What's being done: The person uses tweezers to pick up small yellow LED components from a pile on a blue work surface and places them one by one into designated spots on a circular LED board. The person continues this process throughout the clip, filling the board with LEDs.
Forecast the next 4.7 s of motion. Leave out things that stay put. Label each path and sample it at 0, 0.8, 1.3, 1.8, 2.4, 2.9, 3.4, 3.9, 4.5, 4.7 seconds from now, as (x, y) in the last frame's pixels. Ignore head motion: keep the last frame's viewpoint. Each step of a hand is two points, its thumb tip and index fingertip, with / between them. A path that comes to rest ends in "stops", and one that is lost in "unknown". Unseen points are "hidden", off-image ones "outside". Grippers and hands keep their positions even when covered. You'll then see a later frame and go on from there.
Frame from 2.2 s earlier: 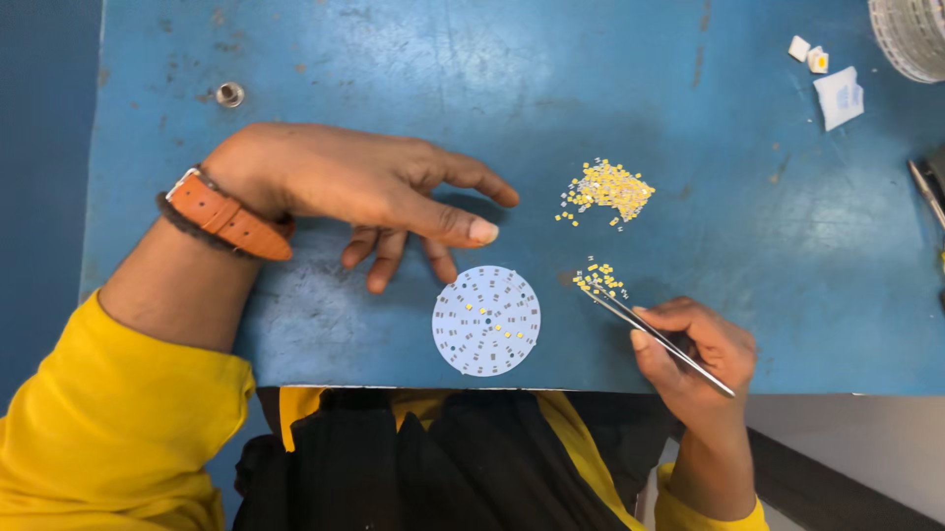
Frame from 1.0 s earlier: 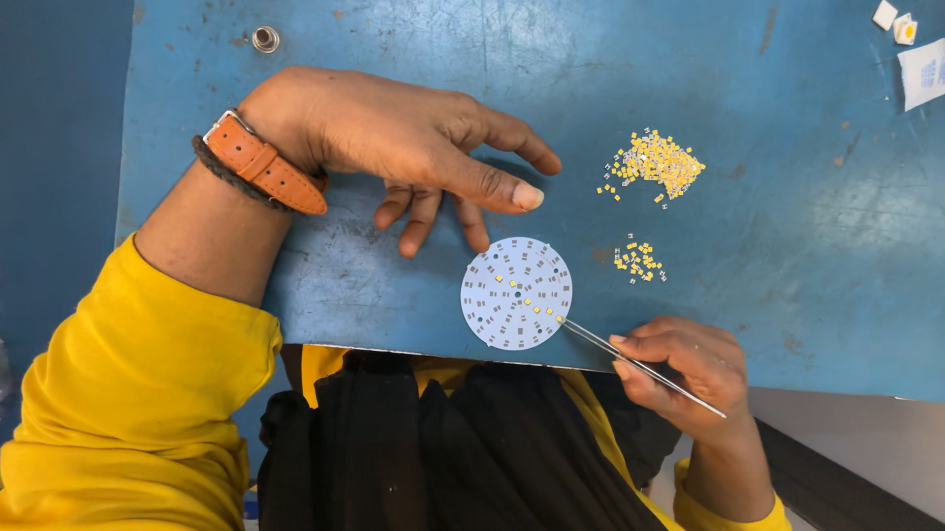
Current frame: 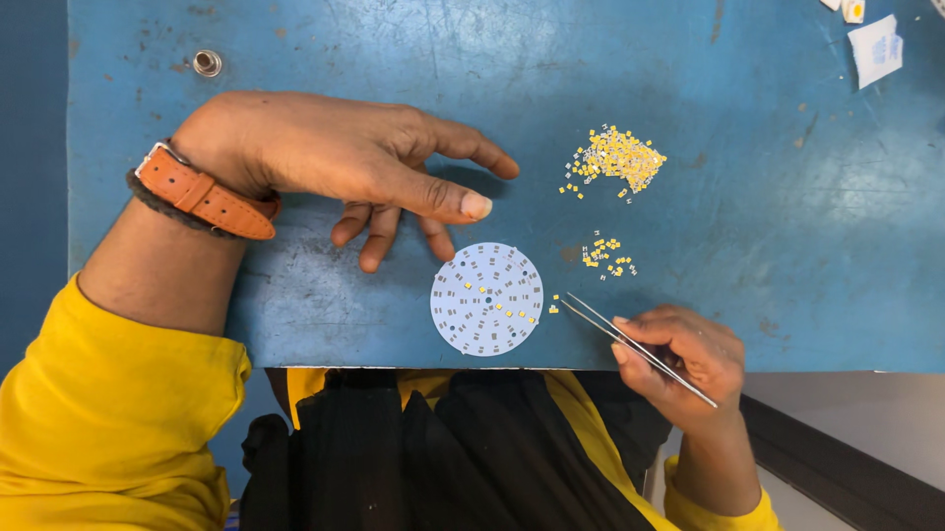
metal tweezers: (641, 351) (638, 364) (581, 406) (617, 379) (618, 374) (619, 369) (566, 405) (612, 378) (623, 368) (629, 377)
right hand: (615, 346)/(629, 325) (609, 353)/(617, 336) (562, 381)/(577, 376) (595, 360)/(611, 348) (594, 356)/(615, 346) (599, 353)/(618, 343) (546, 377)/(561, 374) (588, 358)/(606, 351) (605, 346)/(620, 340) (607, 355)/(624, 349)

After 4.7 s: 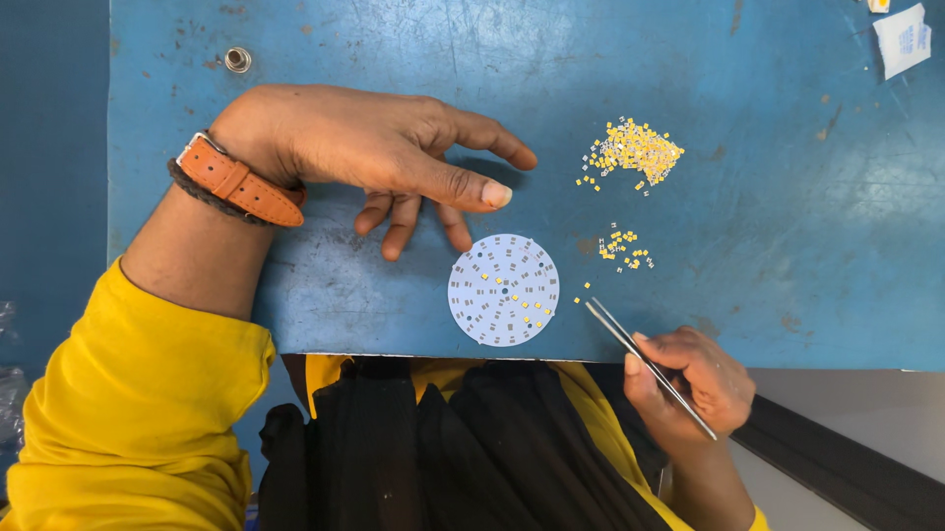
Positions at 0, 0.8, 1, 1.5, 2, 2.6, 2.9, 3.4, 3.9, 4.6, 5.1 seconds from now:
metal tweezers: (653, 369) (639, 370) (641, 371) (579, 411) (579, 413) (669, 356) (667, 351) (671, 361) (748, 298) (594, 342) (588, 318)
round white LED board: (503, 291) (503, 291) (503, 291) (503, 291) (503, 291) (503, 291) (503, 291) (503, 291) (503, 291) (491, 291) (485, 295)
small yellow LED chip: (576, 299) (576, 299) (571, 306) (526, 334) stops
small yellow LED chip: (586, 285) (586, 285) (586, 285) (586, 285) (586, 285) (586, 285) (586, 285) (590, 304) (719, 274) (503, 303) (496, 292)
left hand: (496, 204)/(530, 161) (501, 208)/(525, 159) (493, 203)/(524, 159) (494, 204)/(512, 156) (492, 202)/(525, 157) (502, 195)/(527, 148) (489, 194)/(527, 146) (487, 182)/(519, 128) (508, 195)/(546, 152) (503, 192)/(544, 158) (509, 200)/(545, 168)
right hand: (629, 347)/(647, 341) (610, 362)/(627, 340) (614, 361)/(633, 342) (562, 389)/(577, 387) (558, 390)/(578, 385) (640, 339)/(651, 322) (640, 333)/(655, 318) (640, 349)/(654, 332) (776, 305)/(756, 314) (565, 342)/(572, 319) (560, 317)/(564, 298)

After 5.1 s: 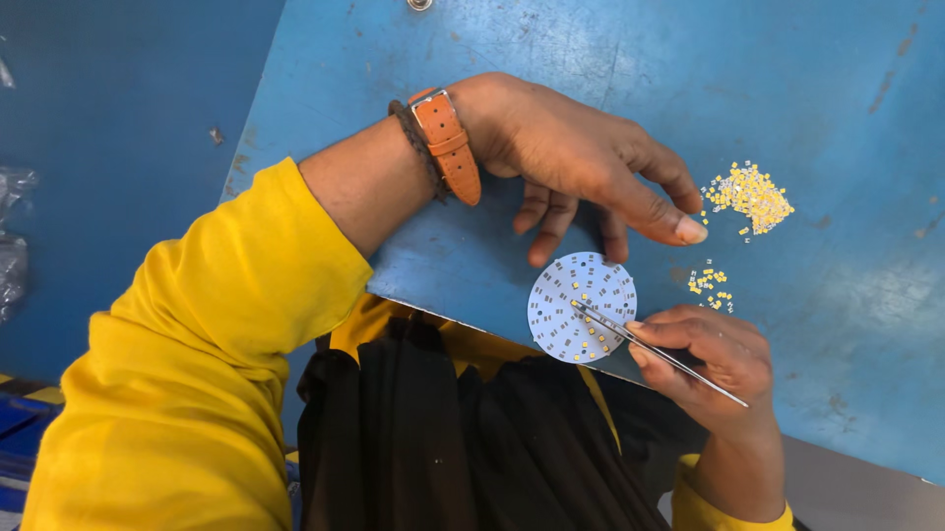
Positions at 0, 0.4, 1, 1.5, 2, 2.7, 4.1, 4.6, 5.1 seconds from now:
metal tweezers: (661, 355) (781, 344) (736, 361) (755, 369) (706, 365) (608, 366) (732, 369) (731, 364) (711, 371)
left hand: (688, 238)/(679, 206) (678, 243)/(683, 204) (670, 253)/(683, 213) (668, 258)/(683, 214) (672, 245)/(672, 208) (674, 244)/(669, 210) (660, 250)/(678, 214) (664, 251)/(684, 212) (671, 249)/(667, 205)
right hand: (633, 346)/(643, 329) (763, 314)/(778, 309) (716, 344)/(729, 333) (738, 353)/(741, 341) (700, 356)/(693, 352) (588, 348)/(607, 341) (710, 345)/(725, 335) (714, 347)/(725, 336) (681, 368)/(689, 348)

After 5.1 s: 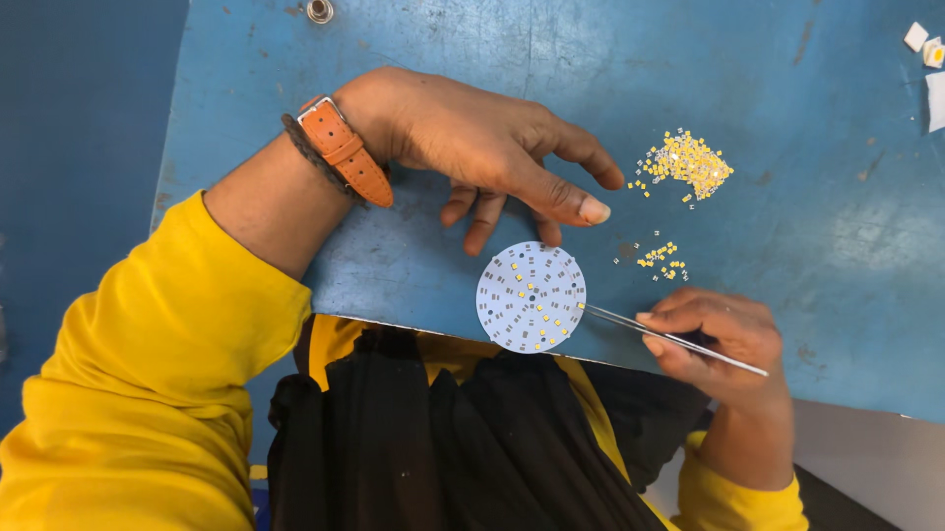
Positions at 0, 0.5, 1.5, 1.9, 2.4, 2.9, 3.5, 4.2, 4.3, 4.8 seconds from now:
metal tweezers: (675, 339) (659, 339) (733, 320) (655, 351) (644, 344) (767, 309) (744, 312) (569, 347) (577, 341) (582, 332)
left hand: (595, 224)/(604, 179) (593, 227)/(605, 176) (591, 242)/(622, 202) (594, 236)/(614, 196) (591, 235)/(606, 190) (591, 236)/(618, 195) (594, 245)/(616, 206) (589, 232)/(608, 197) stops
right hand: (646, 341)/(652, 319) (637, 345)/(643, 322) (706, 311)/(717, 290) (627, 357)/(633, 330) (611, 342)/(623, 323) (745, 289)/(752, 279) (716, 301)/(732, 286) (541, 333)/(556, 319) (549, 331)/(562, 315) (553, 322)/(568, 308)

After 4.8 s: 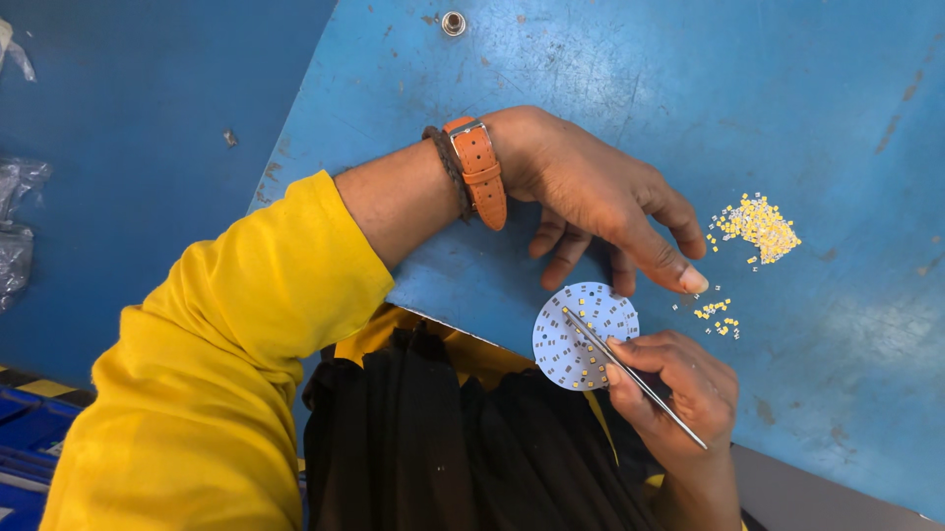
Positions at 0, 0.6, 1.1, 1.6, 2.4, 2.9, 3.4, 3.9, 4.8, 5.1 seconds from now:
metal tweezers: (635, 379) (784, 388) (779, 387) (736, 396) (634, 389) (782, 404) (773, 397) (618, 381) (779, 400) (767, 395)
left hand: (689, 290)/(684, 254) (685, 301)/(686, 256) (681, 309)/(685, 268) (696, 290)/(690, 253) (679, 289)/(682, 248) (679, 299)/(691, 266) (693, 295)/(697, 254) (695, 296)/(692, 247) (682, 291)/(692, 252) (677, 299)/(692, 262)
right hand: (606, 363)/(625, 353) (762, 371)/(776, 360) (754, 370)/(772, 358) (714, 368)/(726, 364) (606, 366)/(628, 357) (759, 381)/(771, 373) (753, 372)/(762, 363) (596, 362)/(619, 351) (760, 378)/(771, 371) (739, 378)/(759, 367)

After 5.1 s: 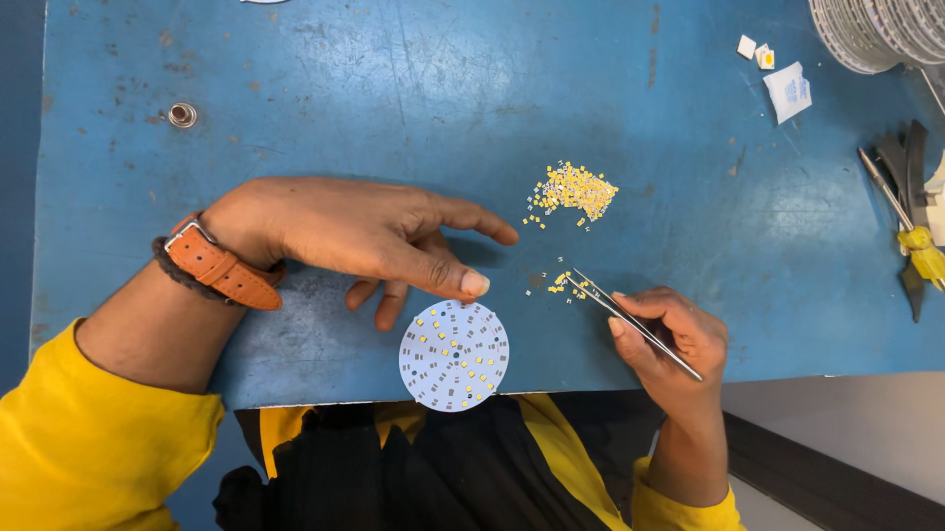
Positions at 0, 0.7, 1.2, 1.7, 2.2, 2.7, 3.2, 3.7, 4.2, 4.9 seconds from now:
metal tweezers: (636, 324) (596, 368) (589, 365) (648, 343) (649, 332) (640, 354) (577, 402) (652, 337) (651, 333) (601, 354)
left hand: (472, 296)/(512, 238) (476, 287)/(507, 228) (472, 286)/(494, 226) (471, 289)/(512, 230) (472, 294)/(509, 238) (474, 291)/(510, 231) (474, 296)/(500, 227) (474, 292)/(514, 235) (481, 295)/(508, 235) (465, 288)/(503, 225)
right hand: (609, 319)/(623, 302) (572, 374)/(576, 354) (561, 371)/(564, 352) (623, 331)/(626, 317) (621, 324)/(632, 307) (612, 344)/(617, 330) (546, 392)/(559, 374) (636, 313)/(650, 305) (627, 324)/(639, 307) (574, 347)/(581, 332)

